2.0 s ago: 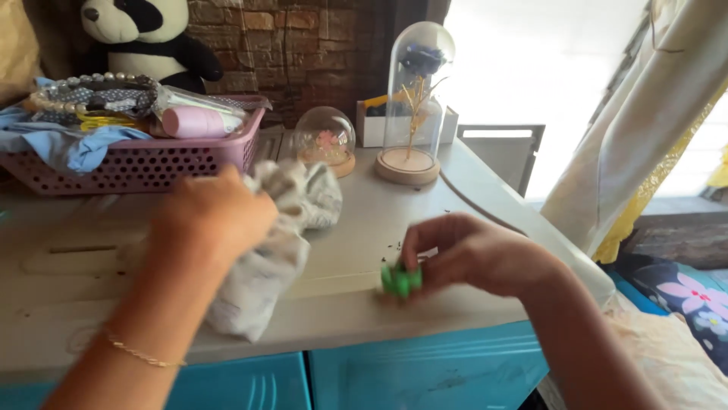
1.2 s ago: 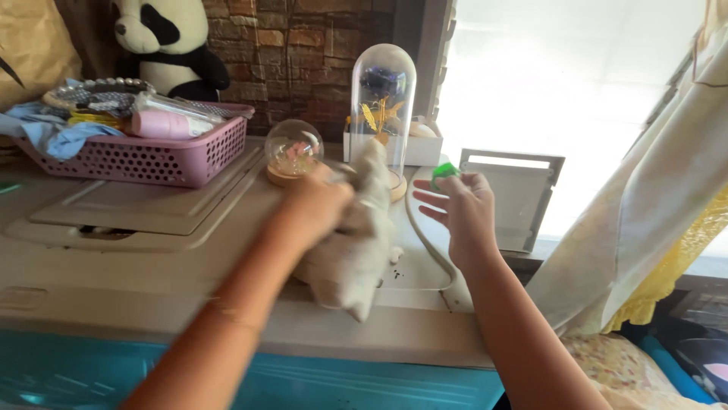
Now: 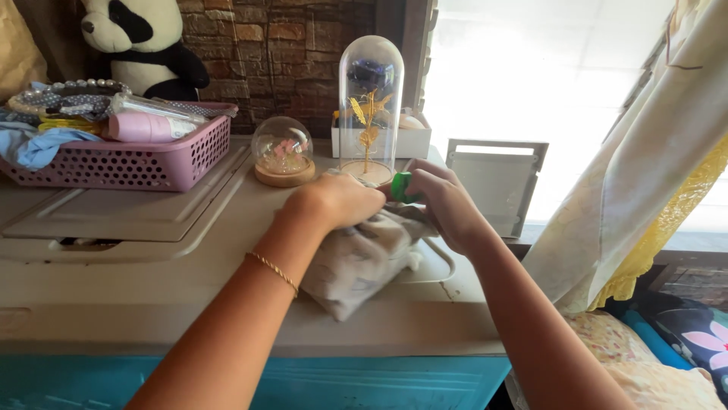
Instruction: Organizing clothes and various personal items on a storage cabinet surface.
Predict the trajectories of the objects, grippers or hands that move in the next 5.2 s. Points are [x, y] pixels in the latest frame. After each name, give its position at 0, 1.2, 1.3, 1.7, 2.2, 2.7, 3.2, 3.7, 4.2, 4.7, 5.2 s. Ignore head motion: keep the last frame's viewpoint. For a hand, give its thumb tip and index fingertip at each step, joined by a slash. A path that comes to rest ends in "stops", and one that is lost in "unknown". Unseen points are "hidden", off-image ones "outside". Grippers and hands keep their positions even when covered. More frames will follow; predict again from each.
light gray patterned cloth: [358, 253] [345, 247] [340, 251] [291, 235] stops
small green plastic sharpener: [400, 187] [428, 214] [419, 223] [336, 177] outside hidden outside outside hidden hidden hidden
left hand: [385, 191]/[352, 199] [362, 203]/[346, 195] [375, 203]/[354, 181] [268, 171]/[287, 159] outside unknown
right hand: [397, 194]/[390, 191] [406, 227]/[412, 227] [398, 211]/[398, 210] [312, 163]/[317, 141] outside unknown

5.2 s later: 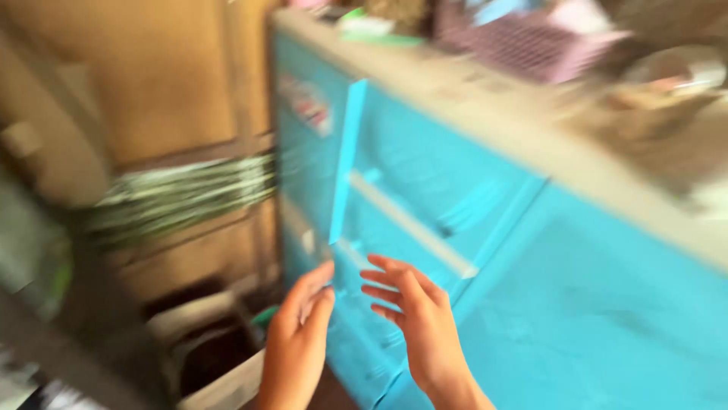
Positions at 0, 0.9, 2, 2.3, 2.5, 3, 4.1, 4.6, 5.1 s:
light gray patterned cloth: [688, 154] [694, 135] [678, 193] outside outside outside outside outside outside
left hand: [327, 292]/[332, 268] outside/[714, 96] outside/[707, 155] outside outside outside outside outside outside
right hand: [395, 266]/[366, 258] outside outside outside outside outside outside outside outside

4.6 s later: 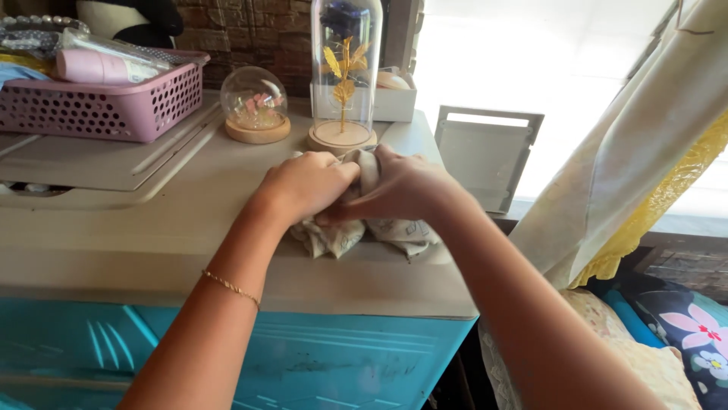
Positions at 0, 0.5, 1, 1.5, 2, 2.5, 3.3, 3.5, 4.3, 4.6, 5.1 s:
light gray patterned cloth: [364, 207] [373, 189] [432, 99] [408, 119] [356, 175] [476, 168] [387, 217] [454, 239] [203, 113] [195, 217] [93, 187]
left hand: [364, 168]/[348, 175] [359, 180]/[359, 165] [316, 165]/[324, 157] [296, 174]/[304, 155] [294, 204]/[291, 178] [309, 183]/[315, 160] [352, 186]/[354, 148] [436, 210]/[428, 207] outside outside outside
right hand: [318, 224]/[369, 163] [370, 208]/[379, 148] [438, 115]/[446, 85] [392, 134]/[447, 69] [360, 201]/[370, 173] [502, 210]/[436, 159] [366, 205]/[368, 200] [451, 238]/[430, 235] [155, 102]/[209, 63] [164, 223]/[229, 161] [52, 178]/[111, 139]

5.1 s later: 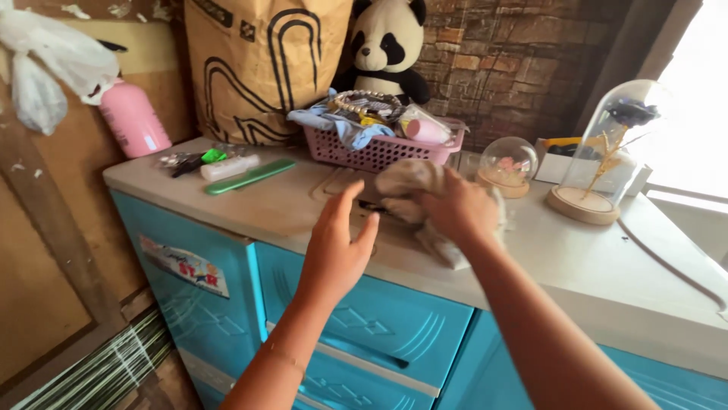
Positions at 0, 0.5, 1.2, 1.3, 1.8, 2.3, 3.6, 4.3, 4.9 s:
light gray patterned cloth: [430, 205] [409, 186] [363, 188] [378, 187] [306, 236] [353, 220] [328, 197] [640, 233] [646, 253]
left hand: [375, 216]/[361, 182] [337, 176]/[329, 134] [278, 202]/[272, 168] [285, 209]/[279, 173] [274, 251]/[266, 215] [294, 323]/[285, 283] [229, 198]/[224, 187] [437, 229]/[436, 213] [543, 250]/[539, 223]
right hand: [417, 197]/[439, 173] [425, 173]/[435, 162] [348, 169]/[349, 130] [373, 168]/[379, 131] [292, 260]/[280, 203] [280, 221]/[326, 181] [308, 227]/[302, 190] [647, 243]/[650, 230] [637, 275]/[639, 225]

